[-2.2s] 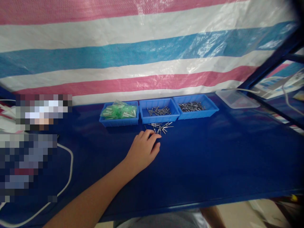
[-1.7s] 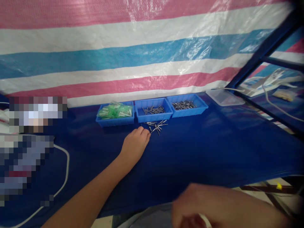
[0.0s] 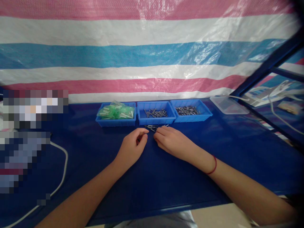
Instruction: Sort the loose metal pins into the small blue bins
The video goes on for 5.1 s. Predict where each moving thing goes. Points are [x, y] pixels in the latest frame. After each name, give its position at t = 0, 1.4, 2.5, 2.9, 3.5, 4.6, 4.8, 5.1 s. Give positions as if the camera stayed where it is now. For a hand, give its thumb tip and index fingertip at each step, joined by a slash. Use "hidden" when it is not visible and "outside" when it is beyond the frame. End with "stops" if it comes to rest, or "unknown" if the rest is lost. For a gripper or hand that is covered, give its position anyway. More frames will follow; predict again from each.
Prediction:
metal pin: hidden hidden hidden hidden [152, 135] [152, 133] [186, 100] hidden
left hand: [146, 136]/[149, 134] [159, 145]/[158, 151] [145, 135]/[148, 131] [145, 135]/[148, 134] [152, 137]/[151, 131] [151, 138]/[149, 134] [151, 137]/[150, 133] [152, 138]/[153, 136]
right hand: [157, 140]/[158, 142] [152, 141]/[153, 141] [194, 103]/[192, 102] [172, 121]/[169, 118] [155, 136]/[155, 136] [157, 134]/[155, 138] [185, 109]/[179, 111] [201, 100]/[196, 104]

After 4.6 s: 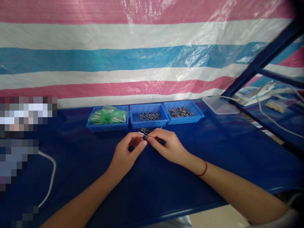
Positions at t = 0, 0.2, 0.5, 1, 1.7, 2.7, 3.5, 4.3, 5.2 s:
metal pin: [145, 138] [177, 104] hidden hidden hidden hidden hidden hidden hidden
metal pin: hidden hidden hidden hidden hidden [168, 142] [151, 137] [147, 138] hidden
left hand: [144, 142]/[143, 138] [144, 142]/[144, 138] [145, 143]/[146, 140] [148, 141]/[149, 130] [145, 140]/[147, 137] [141, 133]/[145, 133] [148, 141]/[152, 142] [148, 141]/[149, 140] [141, 138]/[140, 134]
right hand: [150, 139]/[148, 143] [176, 113]/[172, 114] [192, 103]/[188, 107] [161, 134]/[156, 132] [154, 137]/[152, 136] [174, 147]/[178, 147] [154, 138]/[154, 139] [154, 138]/[153, 138] [182, 108]/[179, 113]

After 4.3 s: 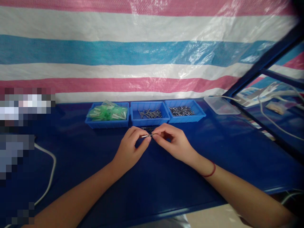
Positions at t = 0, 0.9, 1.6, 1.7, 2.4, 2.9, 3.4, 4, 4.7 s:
metal pin: hidden [141, 131] [149, 135] [149, 134] [149, 135] [151, 134] [166, 119] hidden hidden
left hand: [148, 139]/[149, 138] [141, 136]/[139, 132] [145, 136]/[146, 135] [145, 136]/[144, 131] [146, 137]/[146, 136] [146, 137]/[147, 136] [146, 137]/[149, 135] [141, 136]/[142, 137] [147, 138]/[147, 135]
right hand: [154, 136]/[153, 136] [184, 107]/[181, 112] [152, 137]/[152, 142] [153, 136]/[152, 141] [152, 137]/[152, 140] [154, 136]/[156, 137] [173, 120]/[171, 122] [179, 111]/[176, 112] [155, 137]/[151, 136]

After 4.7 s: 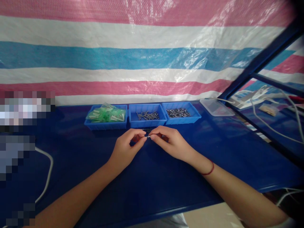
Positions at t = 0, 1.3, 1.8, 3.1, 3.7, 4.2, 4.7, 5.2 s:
metal pin: [148, 136] [149, 135] [162, 120] hidden hidden hidden hidden hidden
metal pin: hidden hidden hidden [149, 135] [150, 136] [162, 113] hidden hidden
left hand: [145, 139]/[145, 136] [144, 138]/[144, 136] [148, 142]/[149, 139] [145, 137]/[148, 136] [149, 139]/[150, 138] [149, 143]/[150, 131] [149, 143]/[152, 141] [145, 139]/[149, 138]
right hand: [152, 138]/[148, 137] [152, 137]/[153, 138] [168, 120]/[167, 122] [152, 136]/[150, 134] [153, 136]/[151, 136] [165, 120]/[160, 123] [176, 112]/[172, 116] [158, 126]/[157, 132]

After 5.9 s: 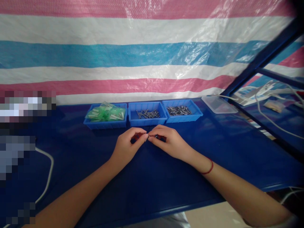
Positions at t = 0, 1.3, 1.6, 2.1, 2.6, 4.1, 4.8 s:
left hand: [146, 137]/[146, 134] [148, 141]/[148, 135] [146, 141]/[146, 136] [143, 135]/[144, 136] [144, 135]/[145, 136] [141, 139]/[142, 139] [147, 140]/[149, 139]
right hand: [150, 140]/[146, 140] [182, 106]/[180, 105] [180, 108]/[178, 106] [159, 129]/[156, 130] [154, 133]/[153, 133] [194, 103]/[194, 104] [152, 136]/[151, 135]

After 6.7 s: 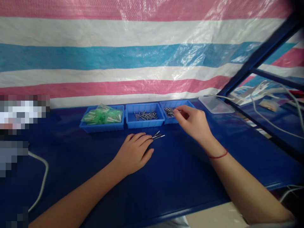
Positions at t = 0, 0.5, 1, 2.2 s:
metal pin: [160, 137] [154, 139] [149, 140] [148, 137]
left hand: [152, 150]/[155, 142] [149, 148]/[152, 142] [148, 143]/[148, 142] [147, 141]/[148, 142]
right hand: [175, 112]/[174, 115] [160, 138]/[155, 138] [153, 140]/[151, 142] [150, 138]/[148, 138]

